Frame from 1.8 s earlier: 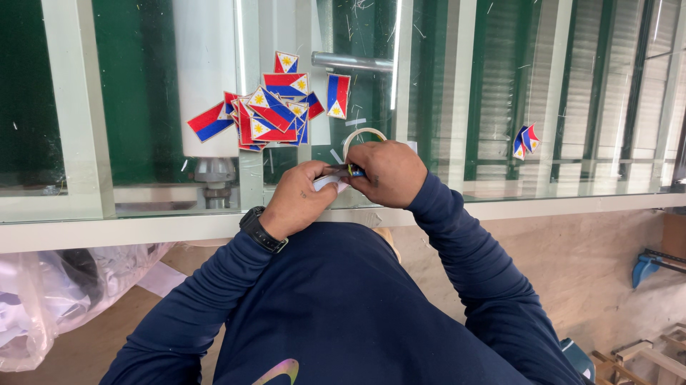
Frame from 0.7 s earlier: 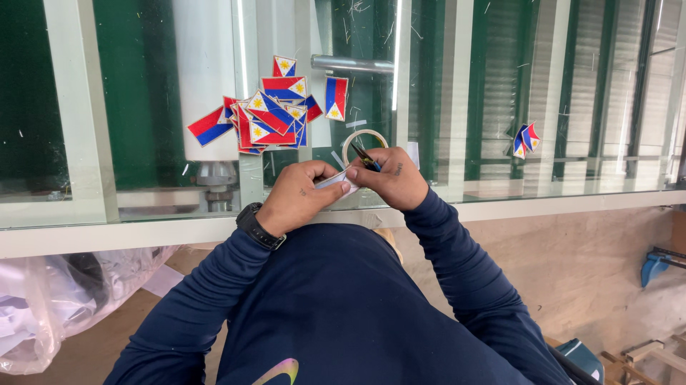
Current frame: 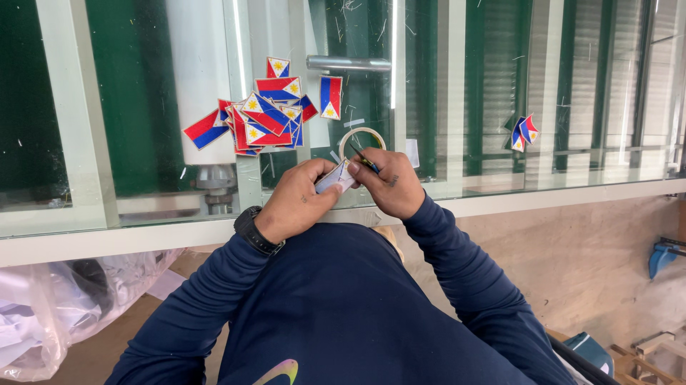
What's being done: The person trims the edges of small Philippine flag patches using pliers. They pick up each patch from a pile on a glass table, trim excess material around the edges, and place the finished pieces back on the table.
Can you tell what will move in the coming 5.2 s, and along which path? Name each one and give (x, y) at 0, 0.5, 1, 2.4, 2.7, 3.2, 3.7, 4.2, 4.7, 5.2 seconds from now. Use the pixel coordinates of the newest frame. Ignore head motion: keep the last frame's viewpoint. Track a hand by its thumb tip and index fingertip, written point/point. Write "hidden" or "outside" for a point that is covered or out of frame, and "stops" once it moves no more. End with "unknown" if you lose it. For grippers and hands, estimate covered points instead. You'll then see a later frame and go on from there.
small snips with blue and yellow handle: (366, 161) (394, 142) (363, 169) (375, 169) (378, 169) (371, 170) (364, 171) (363, 170) (363, 169) (375, 161)
Philippine flag patch with white backing: (336, 179) (329, 172) (300, 160) (336, 148) (330, 150) (335, 153) (338, 156) (338, 157) (336, 154) (332, 154)
left hand: (343, 185)/(337, 178) (333, 177)/(326, 183) (300, 176)/(311, 160) (349, 170)/(344, 156) (341, 166)/(337, 164) (343, 171)/(340, 167) (347, 175)/(343, 173) (348, 176)/(344, 173) (346, 172)/(343, 169) (344, 167)/(339, 164)
right hand: (351, 165)/(352, 170) (374, 147)/(369, 151) (351, 172)/(355, 161) (356, 175)/(362, 169) (359, 173)/(363, 157) (369, 179)/(373, 160) (371, 182)/(373, 167) (367, 181)/(375, 171) (365, 179)/(373, 171) (362, 169)/(363, 154)

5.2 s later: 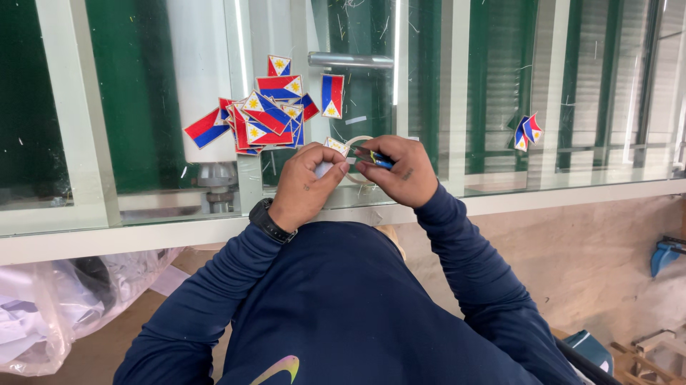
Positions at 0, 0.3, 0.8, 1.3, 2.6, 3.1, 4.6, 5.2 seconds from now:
small snips with blue and yellow handle: (375, 159) (377, 151) (353, 165) (359, 155) (376, 146) (373, 151) (391, 139) (409, 137)
Philippine flag patch with white backing: (332, 153) (335, 148) (347, 150) (342, 144) (346, 134) (352, 140) (354, 148) (369, 152)
left hand: (344, 165)/(339, 162) (343, 166)/(346, 155) (334, 175)/(335, 129) (337, 172)/(344, 142) (343, 154)/(348, 141) (343, 155)/(346, 138) (358, 156)/(352, 173) (381, 166)/(378, 171)
right hand: (363, 168)/(363, 152) (358, 157)/(361, 155) (360, 176)/(355, 161) (354, 166)/(355, 158) (359, 152)/(368, 144) (350, 151)/(364, 146) (367, 138)/(372, 135) (383, 141)/(383, 143)

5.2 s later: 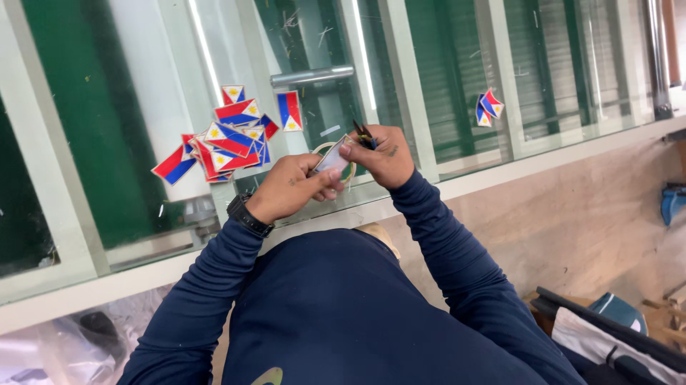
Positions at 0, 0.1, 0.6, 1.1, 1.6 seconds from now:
small snips with blue and yellow handle: (364, 136) (366, 139) (622, 127) (481, 173) (371, 177)
Philippine flag patch with white backing: (333, 158) (338, 157) (412, 134) (491, 110) (491, 110)
left hand: (341, 169)/(342, 174) (340, 163)/(340, 176) (309, 187)/(311, 174) (252, 171)/(257, 176) (296, 94)/(289, 68)
right hand: (340, 145)/(342, 147) (342, 148)/(346, 149) (586, 106)/(596, 100) (467, 150)/(470, 144) (361, 177)/(361, 162)

